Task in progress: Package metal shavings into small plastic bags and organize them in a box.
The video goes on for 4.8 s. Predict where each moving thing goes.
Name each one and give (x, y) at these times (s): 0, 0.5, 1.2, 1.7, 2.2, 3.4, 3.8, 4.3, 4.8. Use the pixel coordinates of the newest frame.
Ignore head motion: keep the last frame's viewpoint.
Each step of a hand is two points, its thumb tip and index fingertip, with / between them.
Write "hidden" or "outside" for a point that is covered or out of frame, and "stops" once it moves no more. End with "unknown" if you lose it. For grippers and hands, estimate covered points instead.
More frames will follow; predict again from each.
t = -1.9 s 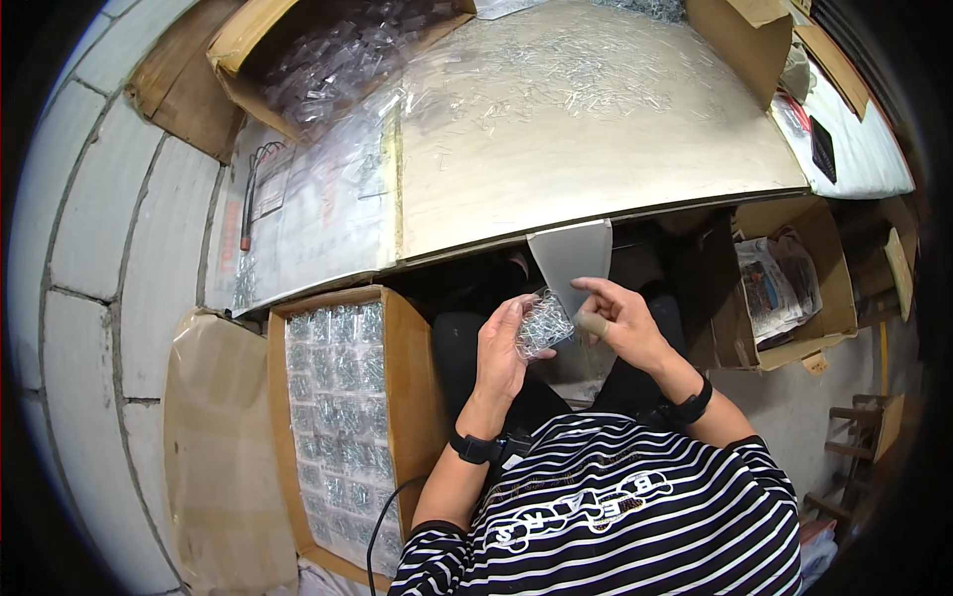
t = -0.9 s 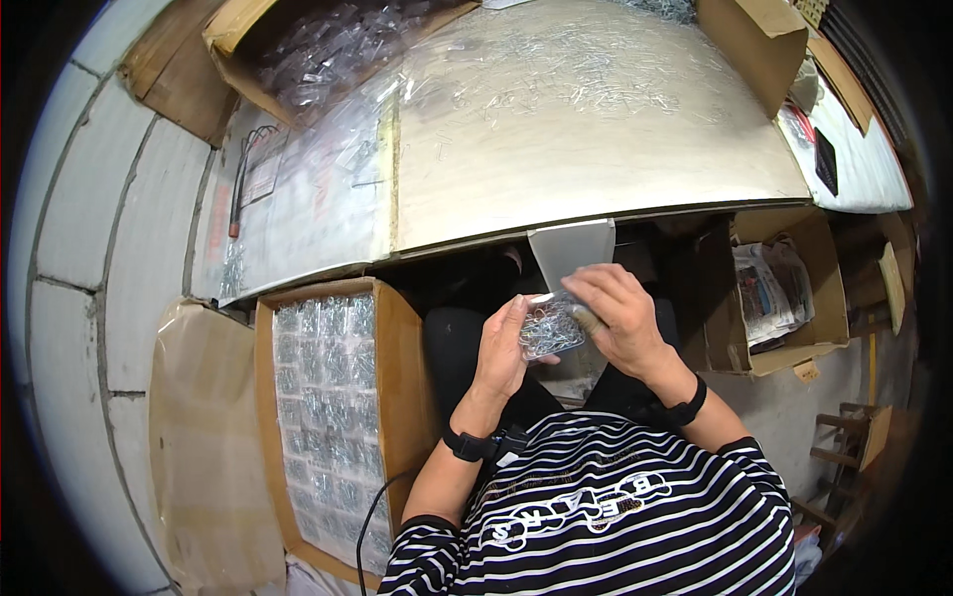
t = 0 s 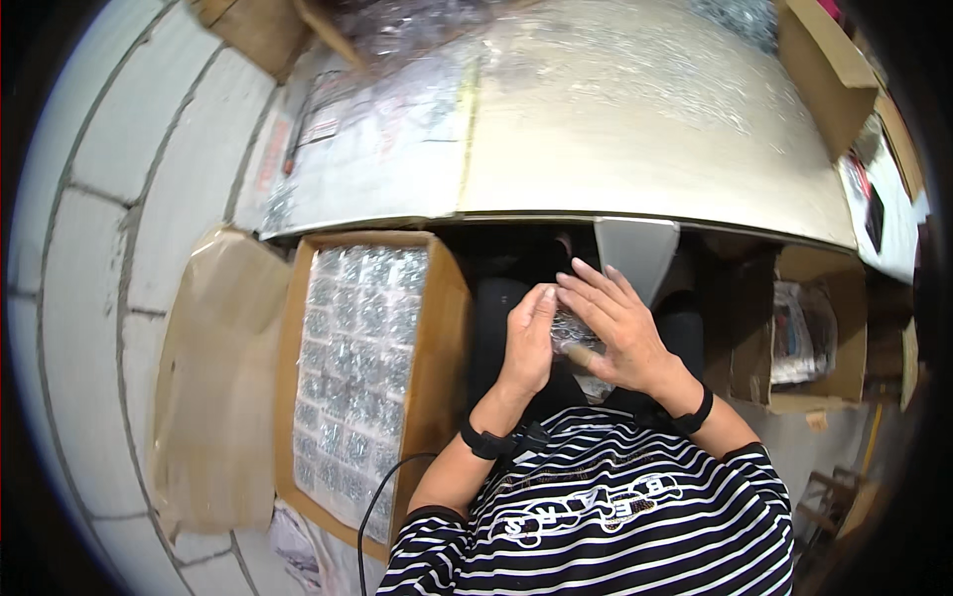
small clear plastic box of metal clips: (572, 326) (296, 459) (341, 505) (347, 500) hidden hidden hidden hidden hidden
newspaper sheet with yellow photo: hidden hidden hidden hidden hidden (621, 526) (737, 504) (768, 389) (742, 391)
left hand: (548, 290)/(568, 297) (266, 456)/(277, 450) (327, 498)/(330, 498) (312, 498)/(314, 491) (251, 428)/(260, 422) (751, 414)/(740, 400) (757, 448)/(797, 418) (732, 304)/(727, 305) (686, 316)/(675, 309)
right hand: (573, 349)/(567, 289) (579, 301)/(566, 275) (557, 343)/(532, 327) (567, 343)/(550, 327) (640, 355)/(626, 335) (648, 536)/(649, 534) (756, 480)/(759, 473) (764, 423)/(787, 404) (712, 427)/(712, 418)

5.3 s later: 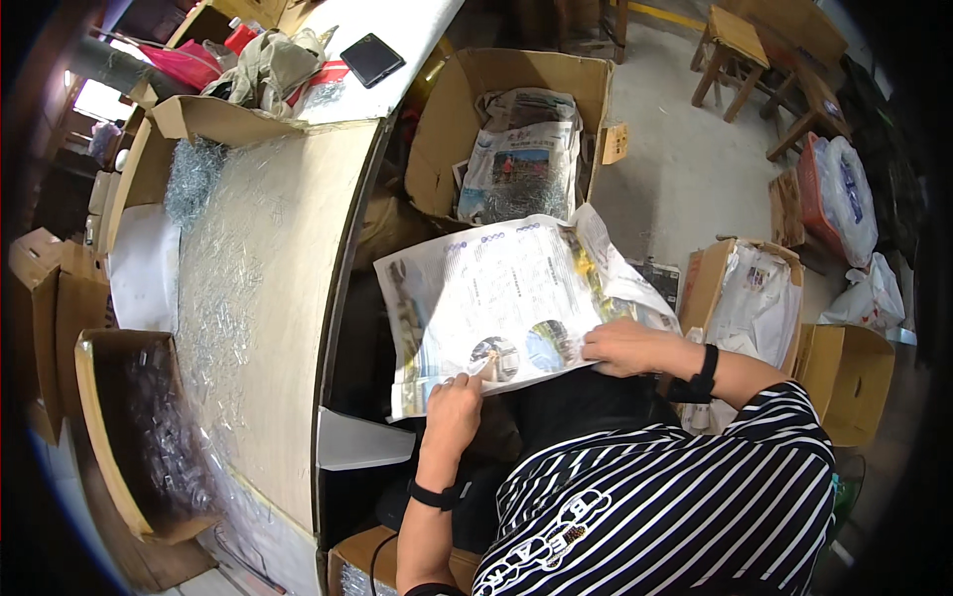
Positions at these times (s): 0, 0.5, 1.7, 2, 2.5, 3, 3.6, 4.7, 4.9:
newspaper sheet with yellow photo: (514, 305) (541, 306) (536, 311) (527, 322) (540, 335) (437, 428) hidden outside outside
left hand: (478, 400)/(476, 388) (459, 425)/(460, 416) (523, 409)/(522, 372) (535, 380)/(534, 371) (506, 367)/(509, 363) (369, 367)/(385, 350) unknown
right hand: (604, 364)/(595, 359) (702, 302)/(695, 298) (682, 283)/(688, 281) (645, 314)/(641, 291) (645, 317)/(640, 314) (669, 229)/(654, 187) (154, 454)/(138, 496) (399, 564)/(389, 582) (413, 575)/(393, 587)

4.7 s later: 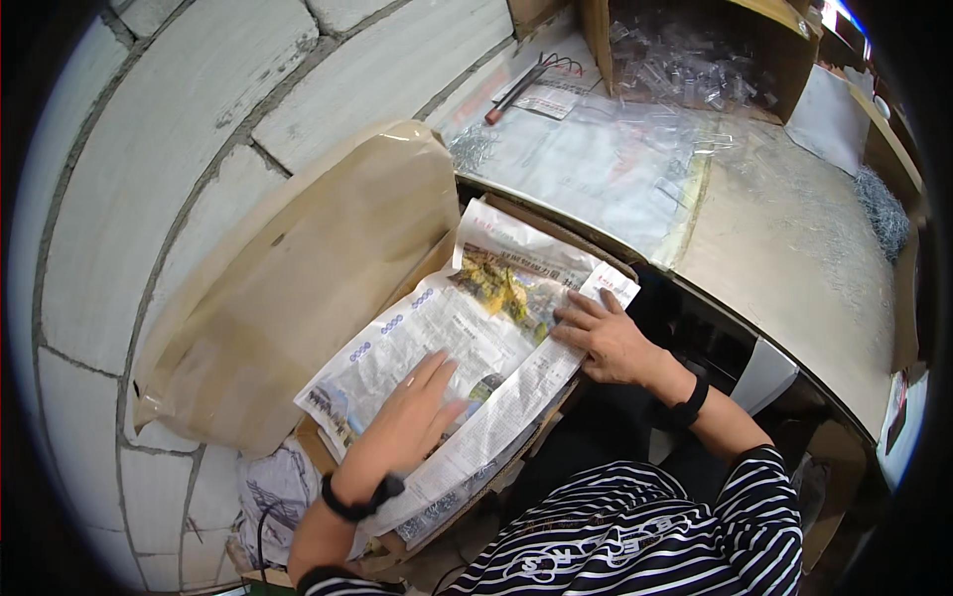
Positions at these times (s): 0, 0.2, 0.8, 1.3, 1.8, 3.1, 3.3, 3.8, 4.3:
newspaper sheet with yellow photo: (465, 372) (459, 369) (462, 355) (492, 344) (496, 353) stops
small clear plastic box: (669, 191) (669, 191) (669, 191) (669, 191) (669, 191) (683, 404) (697, 430) stops
bunch of loose metal clips: hidden hidden hidden (824, 241) (815, 226) (821, 295) (808, 281) (792, 316) (785, 354)
left hand: (461, 406)/(448, 365) (524, 298)/(513, 265) (517, 270)/(493, 242) (516, 275)/(502, 245) (635, 186)/(627, 169) (672, 375)/(673, 389) (697, 396)/(695, 411) (703, 393)/(709, 410) (694, 393)/(702, 407)
right hand: (589, 360)/(557, 331) (576, 377)/(549, 335) (559, 334)/(557, 295) (564, 324)/(566, 285) (788, 230)/(800, 212) (801, 310)/(817, 297) (771, 304)/(783, 280) (758, 339)/(771, 318) (755, 372)/(768, 342)

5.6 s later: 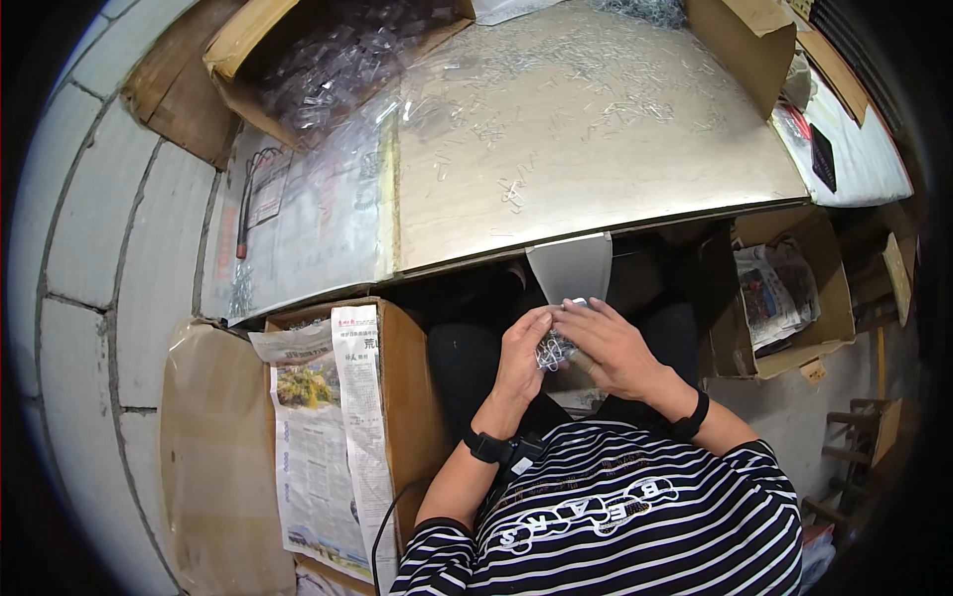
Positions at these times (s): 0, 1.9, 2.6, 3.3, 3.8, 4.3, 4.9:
small clear plastic box: (554, 347) (551, 336) (561, 334) (557, 326) (535, 320) (536, 317) (538, 331)
left hand: (542, 315)/(557, 309) (542, 318)/(545, 306) (541, 312)/(554, 308) (535, 309)/(550, 303) (508, 306)/(517, 295) (514, 306)/(518, 296) (531, 314)/(534, 304)
right hand: (571, 362)/(562, 317) (565, 307)/(556, 300) (593, 290)/(590, 279) (579, 306)/(579, 297) (584, 316)/(585, 310) (580, 305)/(582, 299) (558, 313)/(557, 300)

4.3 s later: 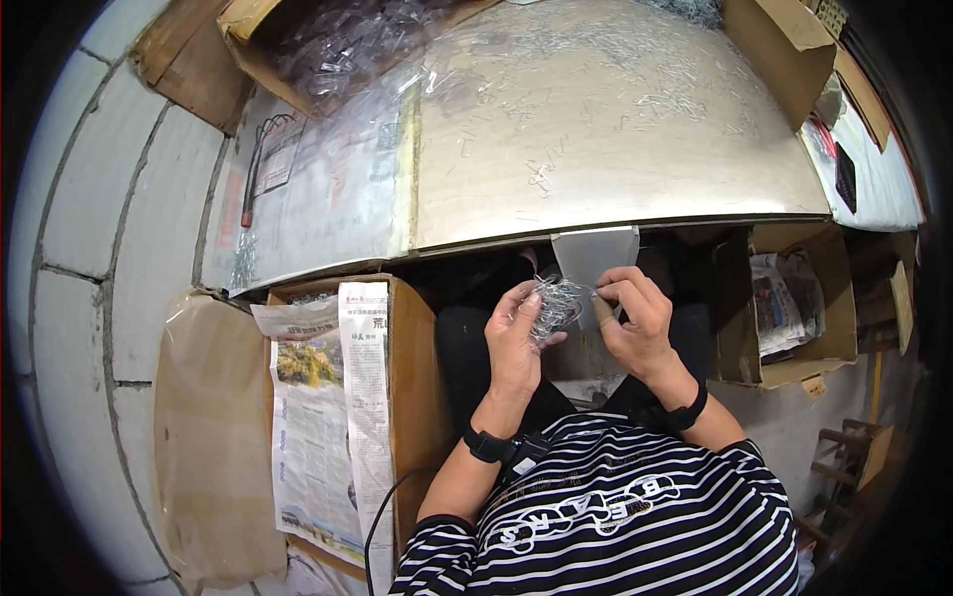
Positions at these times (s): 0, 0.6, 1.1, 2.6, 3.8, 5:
small clear plastic box: (555, 308) (557, 323) (566, 332) (498, 339) (305, 299) (340, 372)
left hand: (535, 296)/(537, 285) (551, 305)/(554, 295) (558, 316)/(561, 305) (460, 323)/(488, 309) (266, 279)/(288, 272) (319, 362)/(330, 356)
right hand: (603, 300)/(607, 295) (581, 306)/(581, 293) (555, 288)/(552, 288) (524, 349)/(501, 306) (610, 301)/(595, 272) (388, 362)/(369, 341)

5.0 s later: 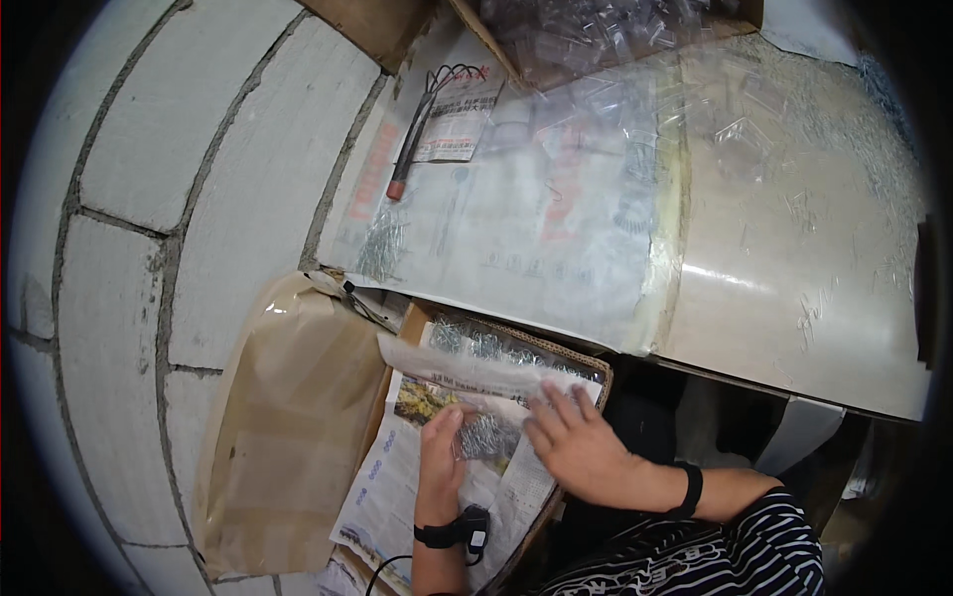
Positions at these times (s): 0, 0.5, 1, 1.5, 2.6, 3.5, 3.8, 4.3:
small clear plastic box: (482, 434) (508, 383) (538, 378) (561, 394) stops
small clear plastic box: hidden hidden hidden hidden (684, 165) (751, 385) (697, 447) (710, 472)
bunch of loose metal clips: hidden hidden hidden hidden (826, 235) (861, 289) (851, 302) (816, 300)
left hand: (457, 412)/(471, 405) (490, 353)/(496, 352) (525, 341)/(521, 342) (526, 376)/(516, 352) (747, 211)/(741, 204) (749, 347)/(744, 332) (685, 433)/(692, 418) (712, 440)/(720, 441)
right hand: (553, 452)/(537, 420) (561, 449)/(548, 419) (563, 481)/(549, 455) (615, 506)/(597, 485) (819, 289)/(819, 241) (841, 315)/(856, 276) (844, 334)/(853, 297) (801, 344)/(813, 303)

